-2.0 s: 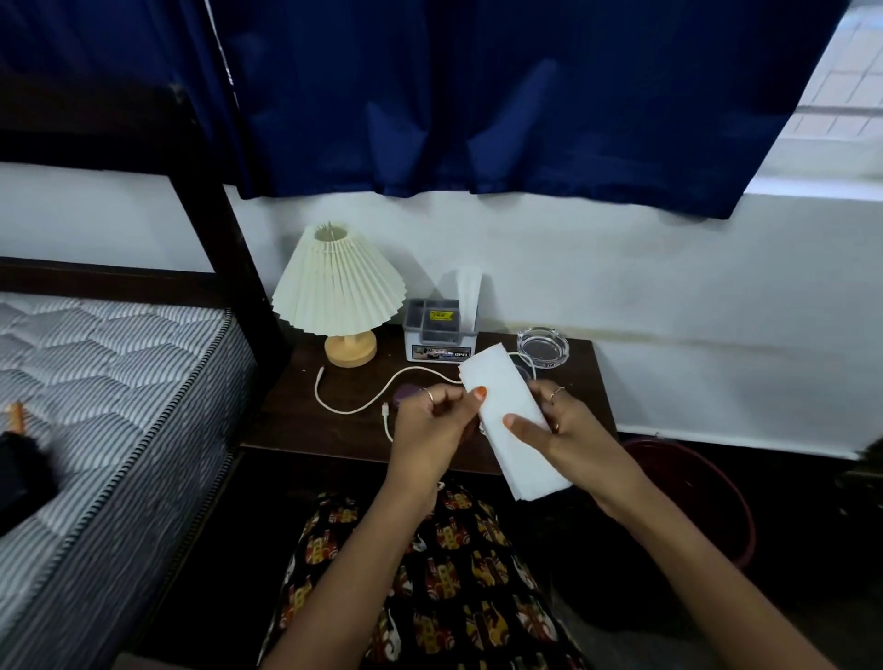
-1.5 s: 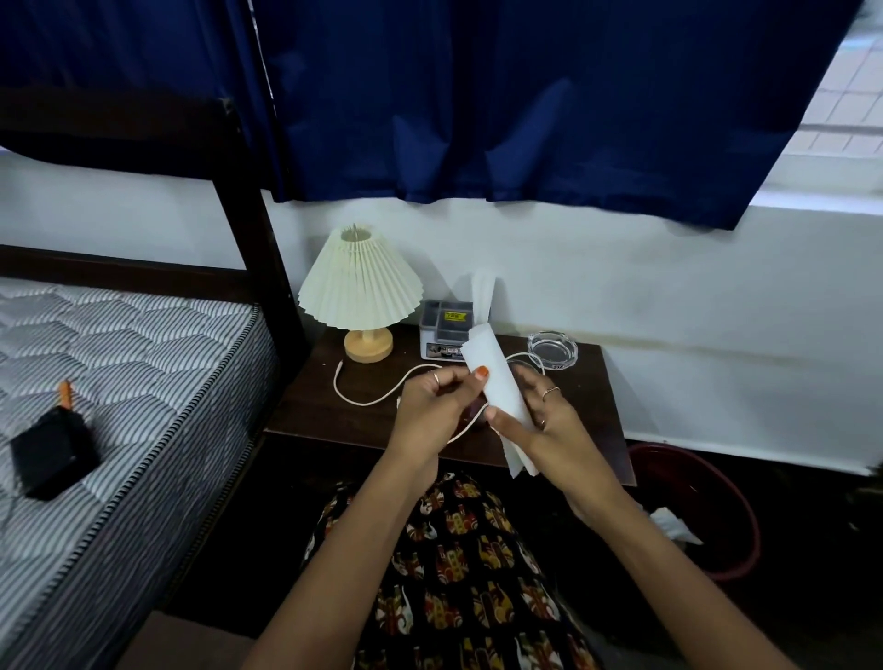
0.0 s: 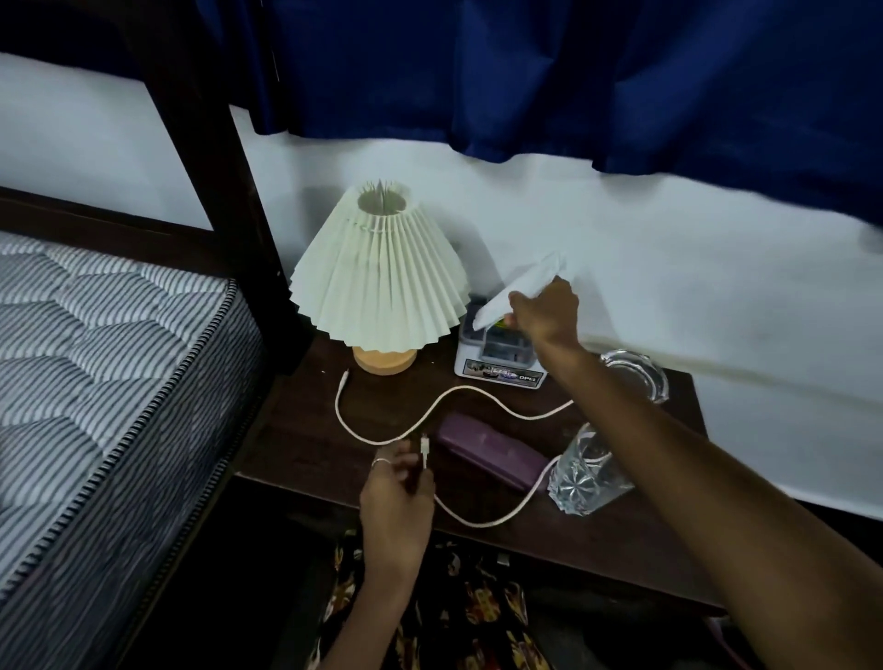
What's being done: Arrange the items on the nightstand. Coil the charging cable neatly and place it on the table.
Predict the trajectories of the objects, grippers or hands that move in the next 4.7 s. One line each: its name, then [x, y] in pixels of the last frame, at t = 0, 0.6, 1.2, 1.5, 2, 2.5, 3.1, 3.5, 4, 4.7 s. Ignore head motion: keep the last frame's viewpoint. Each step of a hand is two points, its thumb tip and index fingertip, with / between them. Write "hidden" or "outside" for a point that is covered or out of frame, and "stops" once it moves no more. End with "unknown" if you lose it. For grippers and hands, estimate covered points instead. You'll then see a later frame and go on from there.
folded white tissue: [516, 293] [478, 297] [485, 300] stops
clear drinking glass: [593, 470] [593, 470] [593, 470] [587, 469] [611, 487] [701, 408] [646, 358] [647, 357] stops
white charging cable: [466, 388] [466, 388] [466, 388] [466, 388] [466, 388] [466, 388] [466, 388] [466, 388] [466, 388] [504, 384]
left hand: [429, 467]/[414, 442] [414, 492]/[401, 459] [432, 506]/[425, 474] [477, 533]/[467, 492] [555, 547]/[549, 508] [593, 542]/[589, 511] [582, 526]/[583, 506] [583, 528]/[582, 510] [548, 524]/[551, 499] [445, 475]/[462, 476]
right hand: [517, 299]/[517, 299] [478, 306]/[502, 297] [594, 412]/[603, 378] [575, 497]/[592, 411] [605, 513]/[611, 428] [696, 422]/[711, 363] [629, 361]/[653, 314] [630, 358]/[661, 313] [592, 444]/[565, 393] [571, 366]/[556, 363]

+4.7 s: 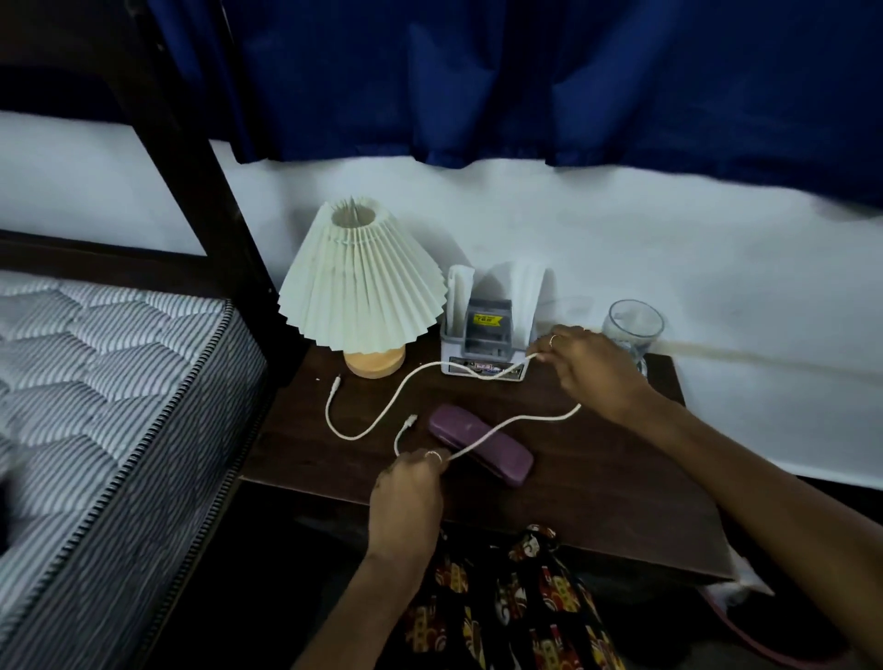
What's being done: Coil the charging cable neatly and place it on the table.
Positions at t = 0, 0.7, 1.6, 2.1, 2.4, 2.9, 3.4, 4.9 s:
white charging cable: [483, 376] [590, 568] outside outside outside [669, 606] [779, 646] [778, 626]
left hand: [428, 463]/[445, 464] [318, 525]/[338, 466] outside [614, 518]/[628, 467] [605, 542]/[620, 502] [622, 566]/[795, 638] [754, 569]/outside [784, 568]/outside
right hand: [540, 353]/[528, 352] [669, 476]/[633, 467] [863, 480]/[826, 525] outside outside [698, 484]/[652, 483] [786, 499]/[739, 563] outside/[866, 458]

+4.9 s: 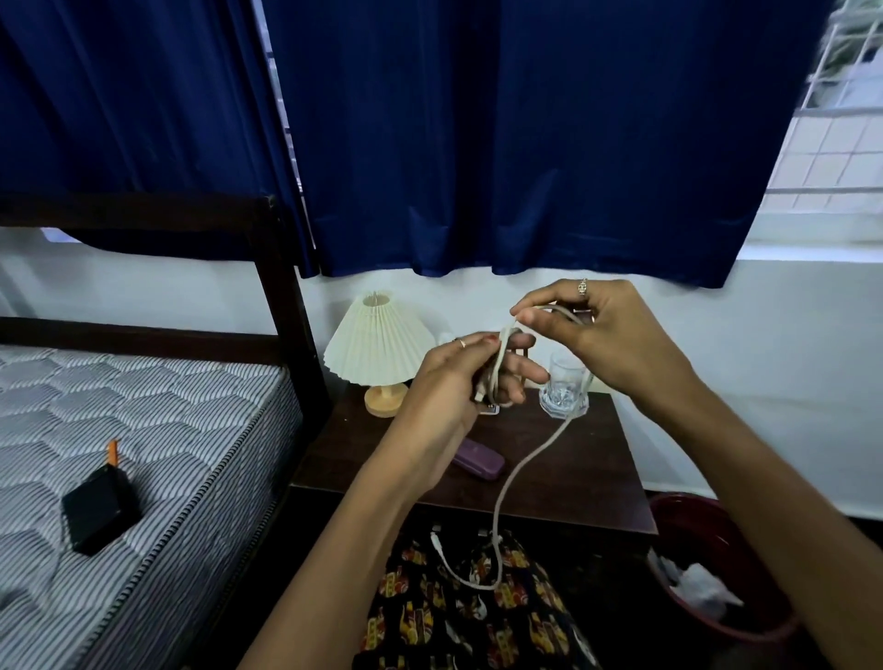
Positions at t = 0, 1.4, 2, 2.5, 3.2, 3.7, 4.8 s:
white charging cable: [505, 359] [505, 343] [519, 360] [522, 369] [506, 390] [515, 386] [501, 387]
left hand: [492, 332]/[535, 346] [502, 324]/[528, 312] [512, 334]/[549, 346] [515, 335]/[551, 333] [506, 369]/[504, 389] [503, 347]/[536, 375] [466, 360]/[495, 390]
right hand: [519, 309]/[509, 308] [521, 319]/[500, 325] [534, 314]/[515, 323] [523, 383]/[521, 394] [513, 410]/[510, 411] [531, 336]/[517, 341] [501, 396]/[499, 388]

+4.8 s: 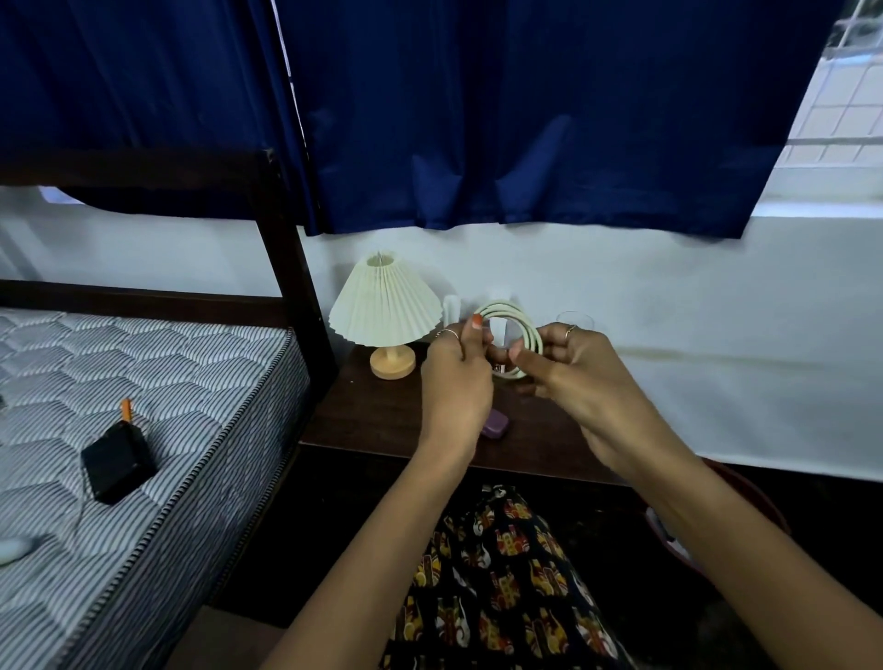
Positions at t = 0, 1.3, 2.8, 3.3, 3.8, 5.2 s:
white charging cable: [506, 338] [497, 380] [502, 406] [502, 415] [514, 433] [515, 444]
left hand: [472, 311]/[501, 342] [466, 359]/[480, 365] [478, 384]/[493, 384] [480, 389]/[503, 389] [500, 409]/[512, 398] [510, 418]/[530, 414]
right hand: [507, 348]/[505, 340] [507, 393]/[495, 376] [484, 425]/[489, 397] [492, 419]/[483, 400] [502, 421]/[514, 383] [512, 407]/[499, 381]

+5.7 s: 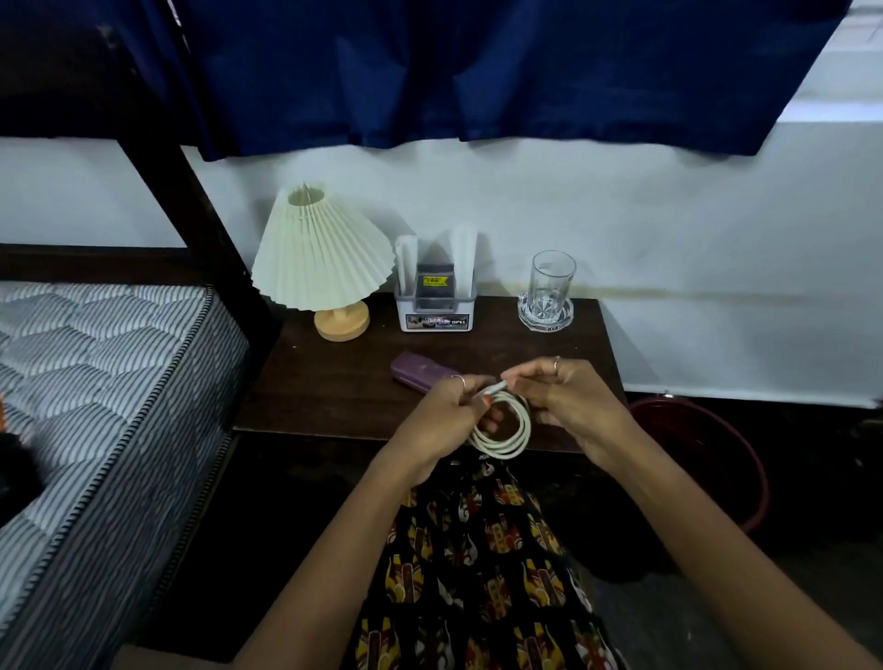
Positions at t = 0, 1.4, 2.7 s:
white charging cable: [499, 423] [523, 357] [516, 349]
left hand: [490, 393]/[509, 384] [515, 342]/[512, 335] [399, 360]/[386, 338]
right hand: [506, 383]/[501, 379] [542, 342]/[540, 339] [461, 373]/[462, 364]

